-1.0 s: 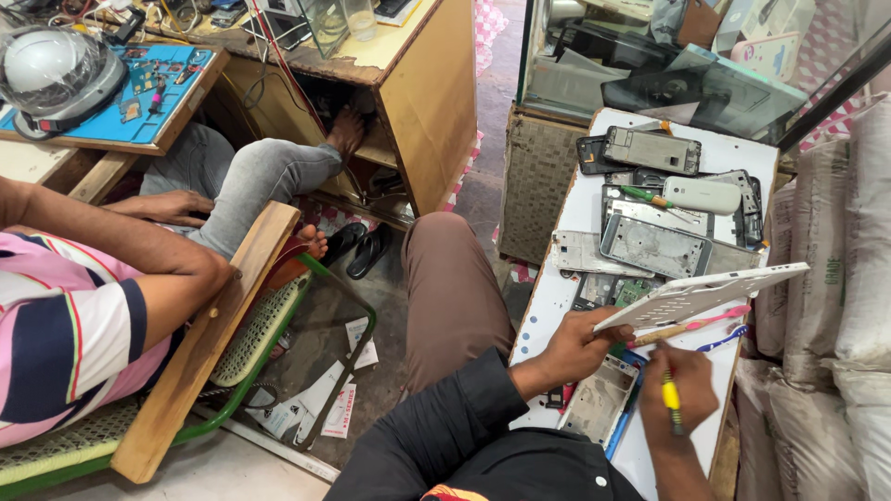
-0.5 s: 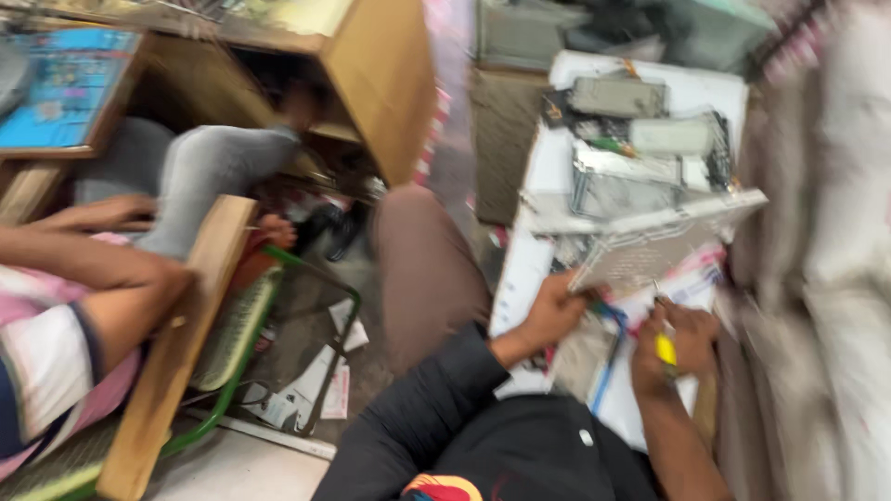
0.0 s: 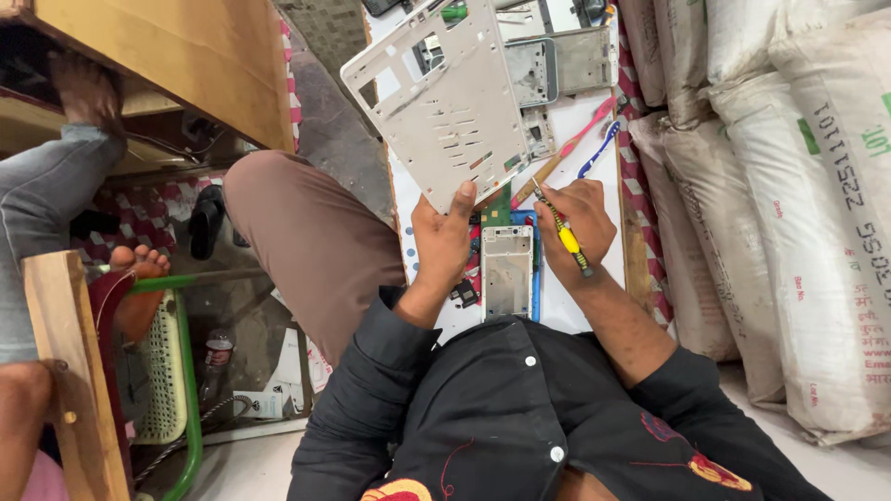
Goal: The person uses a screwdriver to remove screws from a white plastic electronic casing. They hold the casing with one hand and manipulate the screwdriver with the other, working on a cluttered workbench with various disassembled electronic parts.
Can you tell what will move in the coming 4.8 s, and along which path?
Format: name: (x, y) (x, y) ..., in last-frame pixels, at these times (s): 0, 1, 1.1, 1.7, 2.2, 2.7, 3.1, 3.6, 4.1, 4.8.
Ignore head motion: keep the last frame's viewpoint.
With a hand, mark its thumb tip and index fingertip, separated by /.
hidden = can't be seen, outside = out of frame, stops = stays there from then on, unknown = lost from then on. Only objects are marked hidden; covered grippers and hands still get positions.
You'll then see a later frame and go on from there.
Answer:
white plastic tablet casing: (440, 100) (525, 107) (530, 112) (545, 121) (525, 107) (501, 96) (500, 95) (529, 87) (504, 84) (492, 80)
yellow and black screwdriver: (567, 237) (555, 229) (553, 229) (553, 225) (546, 226) (548, 220) (545, 219) (538, 219) (543, 211) (554, 221)
left hand: (467, 184)/(467, 163) (491, 197)/(489, 187) (492, 200)/(491, 188) (495, 200)/(496, 186) (485, 189)/(484, 179) (478, 181)/(478, 168) (479, 179)/(478, 168) (483, 184)/(473, 163) (477, 171)/(465, 158) (478, 168)/(471, 155)
right hand: (536, 201)/(544, 186) (530, 195)/(538, 186) (529, 195)/(536, 186) (526, 197)/(535, 189) (519, 199)/(527, 193) (522, 193)/(529, 184) (517, 195)/(524, 188) (513, 192)/(519, 184) (516, 186)/(522, 178) (521, 188)/(526, 192)

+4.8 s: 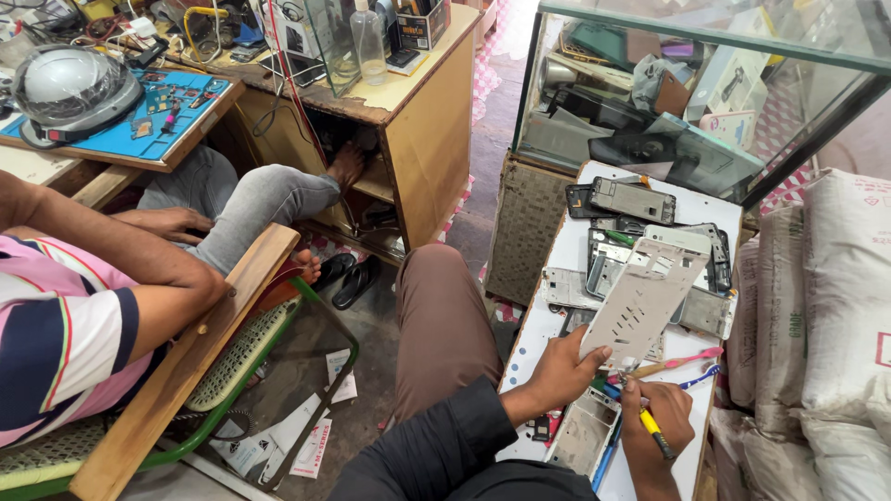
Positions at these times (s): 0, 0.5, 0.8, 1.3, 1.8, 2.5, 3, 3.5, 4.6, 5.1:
white plastic tablet casing: (643, 302) (637, 300) (631, 298) (618, 313) (633, 325) (632, 330) (633, 328) (622, 320) (614, 306) (618, 308)
yellow and black screwdriver: (649, 422) (648, 438) (653, 443) (657, 441) (665, 435) (654, 435) (671, 434) (659, 432) (651, 432) (662, 433)
left hand: (607, 349)/(602, 340) (609, 347)/(615, 339) (611, 355)/(616, 345) (614, 360)/(621, 348) (613, 361)/(621, 356) (614, 357)/(620, 354) (611, 351)/(619, 350) (606, 350)/(616, 348) stops
right hand: (632, 382)/(634, 387) (639, 392)/(637, 390) (647, 395)/(637, 399) (654, 393)/(639, 400) stops

